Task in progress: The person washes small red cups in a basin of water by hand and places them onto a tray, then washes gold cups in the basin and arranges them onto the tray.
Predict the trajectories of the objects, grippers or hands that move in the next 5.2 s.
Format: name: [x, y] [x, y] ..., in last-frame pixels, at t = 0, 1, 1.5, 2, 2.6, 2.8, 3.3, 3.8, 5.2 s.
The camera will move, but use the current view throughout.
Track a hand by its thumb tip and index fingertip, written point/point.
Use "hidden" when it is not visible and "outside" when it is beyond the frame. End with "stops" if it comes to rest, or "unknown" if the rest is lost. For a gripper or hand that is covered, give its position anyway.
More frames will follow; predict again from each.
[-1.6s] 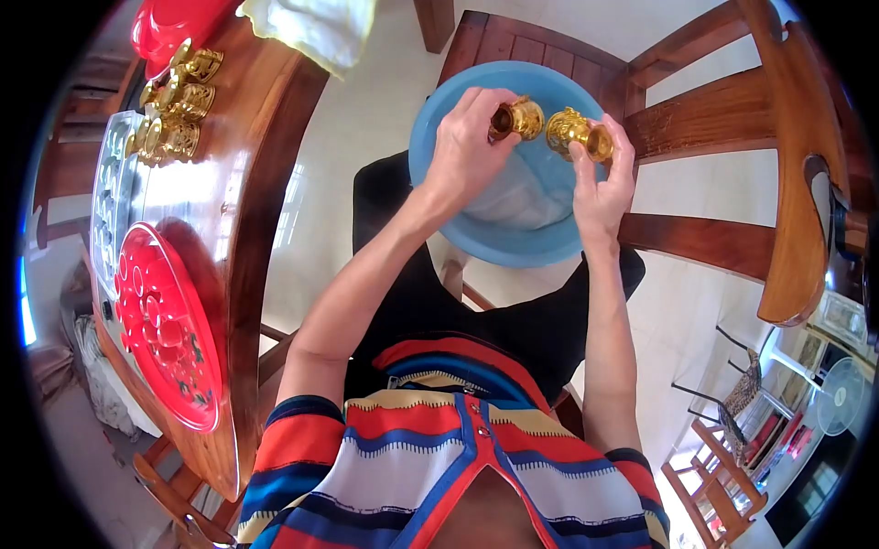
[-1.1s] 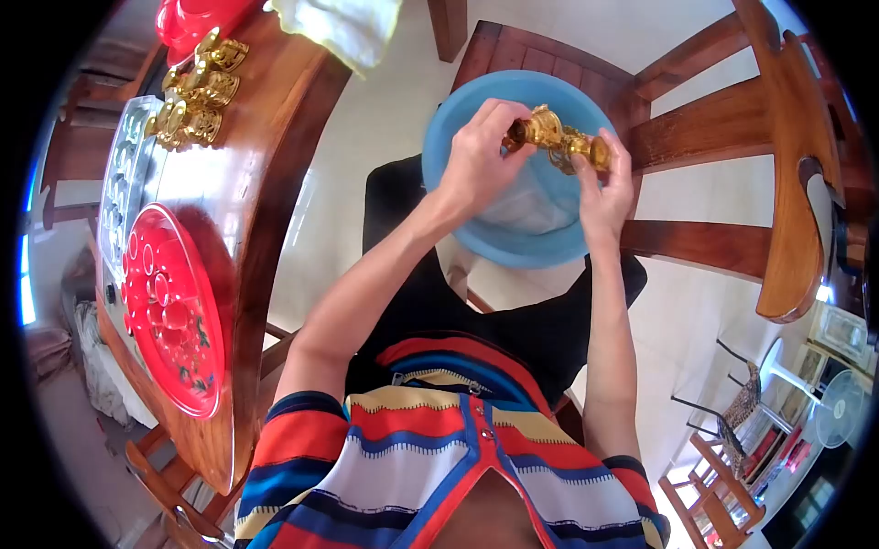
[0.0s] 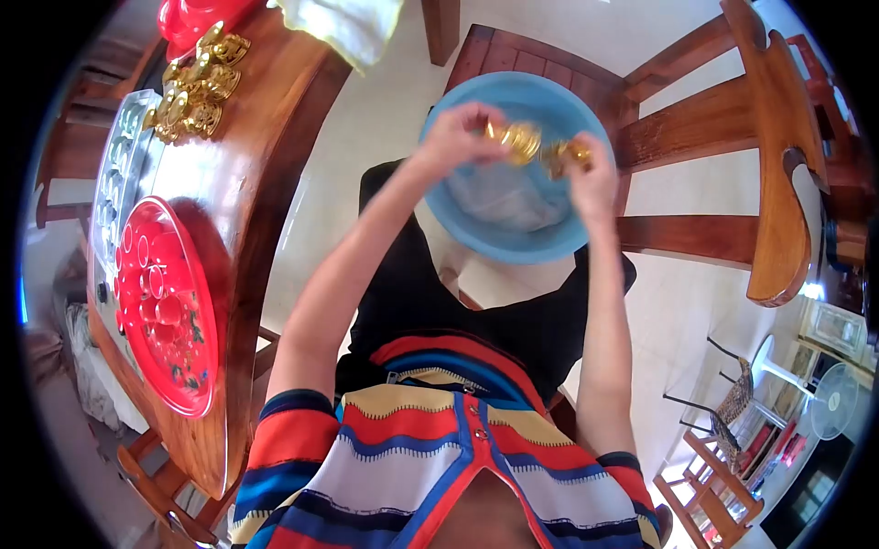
gold cup with red interior: [515, 140] [557, 109] [595, 125] [586, 117] [158, 270] [110, 345] [123, 315] [117, 327] [141, 346]
gold cup with red interior: [564, 158] [600, 149] [609, 158] [616, 130] [420, 112] [148, 242] [105, 296] [108, 275] [131, 296]
left hand: [507, 150]/[504, 126] [539, 137]/[530, 106] [561, 150]/[551, 116] [542, 148]/[535, 116] [157, 321]/[118, 299] [114, 354]/[88, 334] [114, 329]/[107, 307] [106, 340]/[107, 316] [137, 356]/[121, 344]
right hand: [572, 158]/[583, 137] [599, 150]/[605, 131] [605, 156]/[613, 130] [581, 149]/[594, 122] [426, 130]/[423, 66] [148, 255]/[109, 213] [104, 287]/[83, 278] [94, 263]/[94, 254] [132, 287]/[115, 290]

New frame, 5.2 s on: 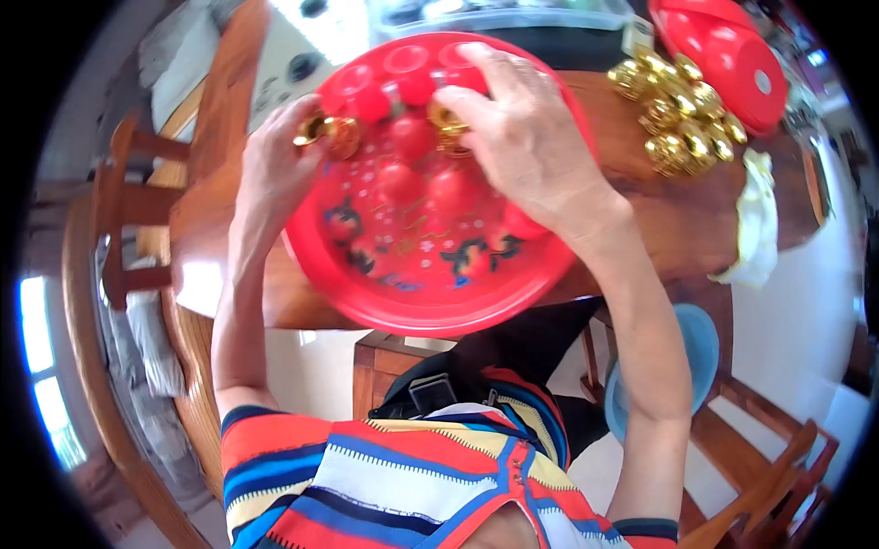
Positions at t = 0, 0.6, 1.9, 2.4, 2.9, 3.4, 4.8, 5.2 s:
gold cup with red interior: [331, 135] hidden hidden [377, 154] stops
gold cup with red interior: [452, 124] [480, 130] stops
gold cup with red interior: hidden [684, 154] [742, 377] [676, 363] [667, 346] [665, 339] stops
gold cup with red interior: hidden [719, 158] [730, 391] [680, 374] [668, 372] [663, 375] [661, 363] [671, 363]
left hand: [317, 138]/[314, 98] [555, 109]/[570, 59] [752, 366]/[753, 355] [675, 359]/[681, 348] [663, 349]/[656, 339] [663, 367]/[654, 336] [661, 357]/[673, 354] [658, 361]/[671, 360]
right hand: [474, 126]/[456, 92] [733, 170]/[739, 142] [729, 408]/[733, 391] [678, 385]/[684, 388] [662, 382]/[667, 383] [650, 382]/[661, 385] [658, 370]/[676, 364] [661, 370]/[671, 369]

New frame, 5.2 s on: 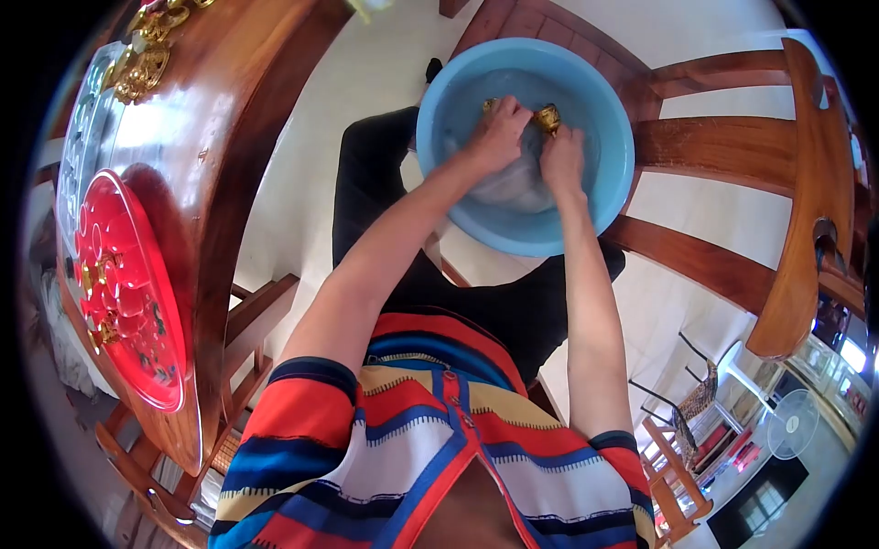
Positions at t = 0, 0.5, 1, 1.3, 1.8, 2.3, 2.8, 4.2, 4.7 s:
gold cup with red interior: [548, 119] [544, 129] [546, 138] [542, 126] [535, 108] [532, 118] [538, 131] [543, 120] [556, 114]
left hand: [516, 135]/[530, 119] [510, 130]/[523, 114] [521, 141]/[539, 121] [514, 101]/[504, 78] [506, 100]/[493, 77] [507, 109]/[494, 86] [507, 117]/[497, 95] [501, 116]/[491, 98] [511, 117]/[498, 93]
right hand: [542, 138]/[555, 126] [540, 146]/[555, 135] [534, 139]/[558, 108] [526, 132]/[547, 111] [531, 126]/[543, 109] [539, 139]/[546, 125] [551, 139]/[554, 123] [548, 114]/[562, 103] [558, 109]/[575, 90]

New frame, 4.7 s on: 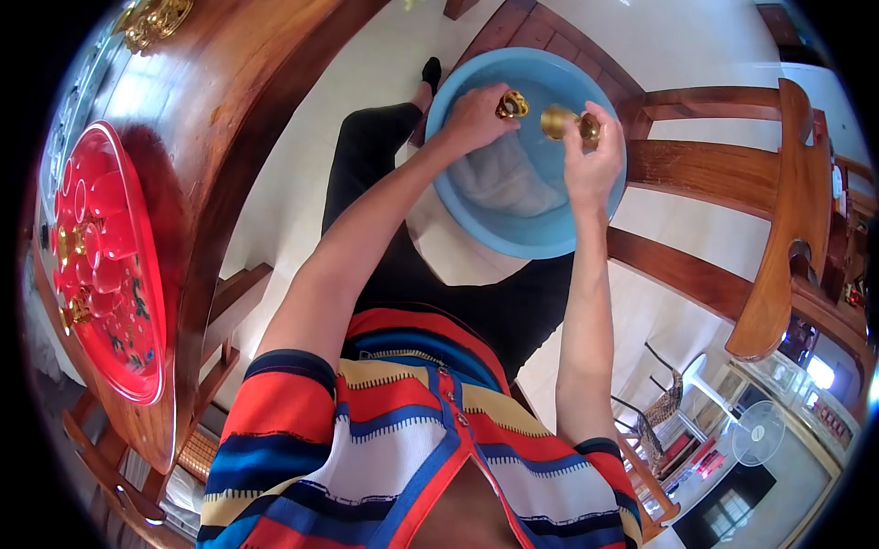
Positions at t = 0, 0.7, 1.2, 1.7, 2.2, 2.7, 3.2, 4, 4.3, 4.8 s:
gold cup with red interior: [511, 106] [509, 98] [512, 104] [516, 106] [513, 122] [517, 104] [512, 105] [529, 118] [523, 133] [501, 131]
gold cup with red interior: [567, 126] [555, 124] [570, 130] [565, 126] [556, 136] [587, 124] [582, 130] [557, 159] [566, 160] [558, 145]
left hand: [518, 123]/[508, 99] [520, 116]/[509, 95] [528, 111]/[521, 94] [532, 102]/[519, 91] [522, 94]/[518, 109] [527, 96]/[520, 92] [522, 120]/[524, 100] [533, 112]/[526, 98] [516, 108]/[526, 124] [491, 108]/[505, 118]
right hand: [570, 121]/[588, 107] [568, 132]/[574, 126] [574, 136]/[557, 131] [582, 136]/[567, 133] [582, 131]/[583, 129] [605, 124]/[623, 117] [584, 126]/[606, 115] [577, 162]/[578, 156] [583, 160]/[593, 152] [570, 144]/[593, 131]

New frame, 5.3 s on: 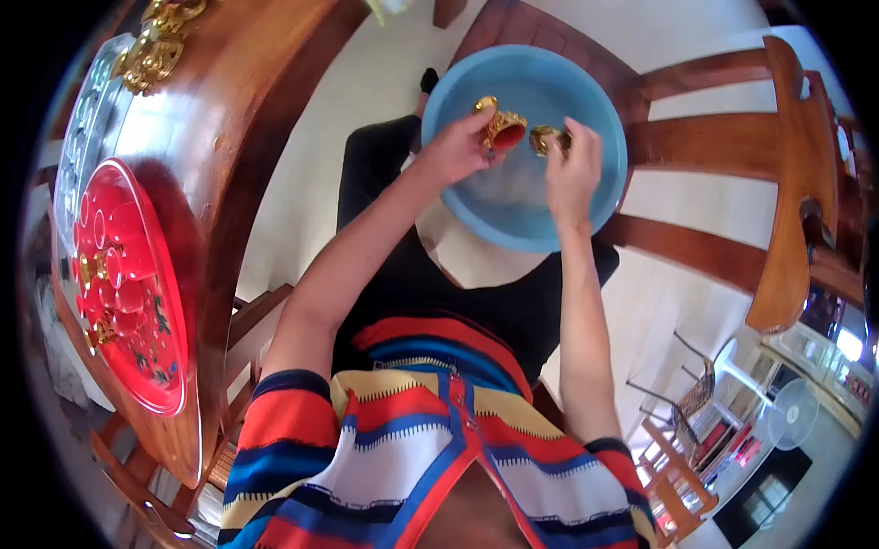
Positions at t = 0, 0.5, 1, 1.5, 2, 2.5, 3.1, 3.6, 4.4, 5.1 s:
gold cup with red interior: [547, 141] [555, 142] [554, 142] [553, 142] [564, 130] [564, 129] [581, 126] [510, 87] [266, 197] [142, 313]
left hand: [487, 99]/[502, 106] [483, 104]/[502, 106] [486, 106]/[503, 110] [485, 105]/[500, 106] [487, 106]/[504, 108] [488, 107]/[505, 110] [488, 106]/[505, 110] [492, 104]/[508, 105] [494, 115]/[505, 113] [509, 137]/[507, 124]
right hand: [554, 138]/[572, 118] [560, 137]/[565, 121] [559, 141]/[567, 123] [563, 134]/[563, 119] [579, 121]/[585, 104] [572, 128]/[571, 110] [590, 127]/[596, 109] [511, 87]/[537, 45] [140, 355]/[122, 332] [482, 121]/[496, 95]

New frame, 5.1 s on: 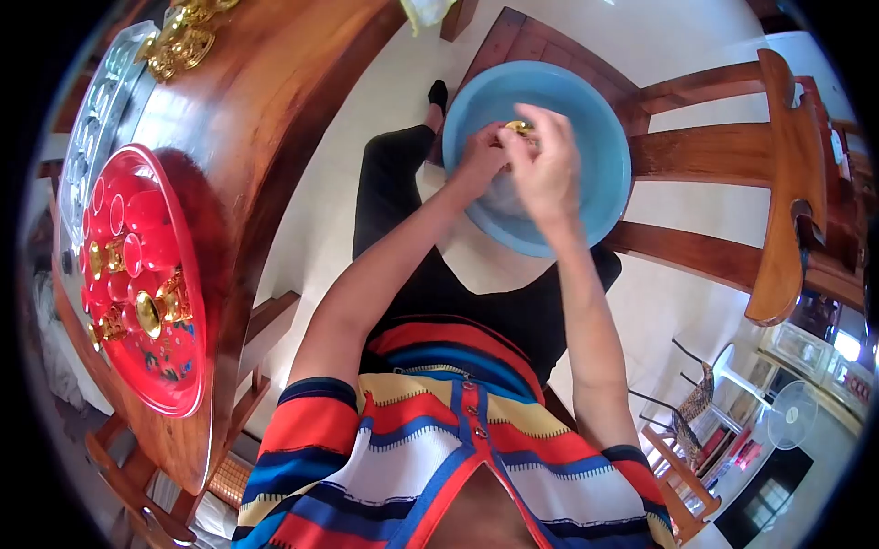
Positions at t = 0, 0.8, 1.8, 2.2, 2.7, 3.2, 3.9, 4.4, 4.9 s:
gold cup with red interior: [519, 136] [548, 154] [560, 149] [583, 116] [572, 117] [571, 129] [556, 151] stops
left hand: [525, 148]/[522, 137] [522, 150]/[512, 125] [508, 130]/[515, 124] [506, 130]/[513, 127] [504, 129]/[511, 126] [505, 130]/[513, 126] [506, 133]/[512, 129] stops
right hand: [506, 132]/[520, 109] [563, 146]/[565, 137] [566, 137]/[566, 125] [593, 118]/[593, 107] [582, 117]/[582, 109] [584, 126]/[584, 114] [568, 149]/[564, 133] [569, 146]/[570, 133] [564, 153]/[568, 140]

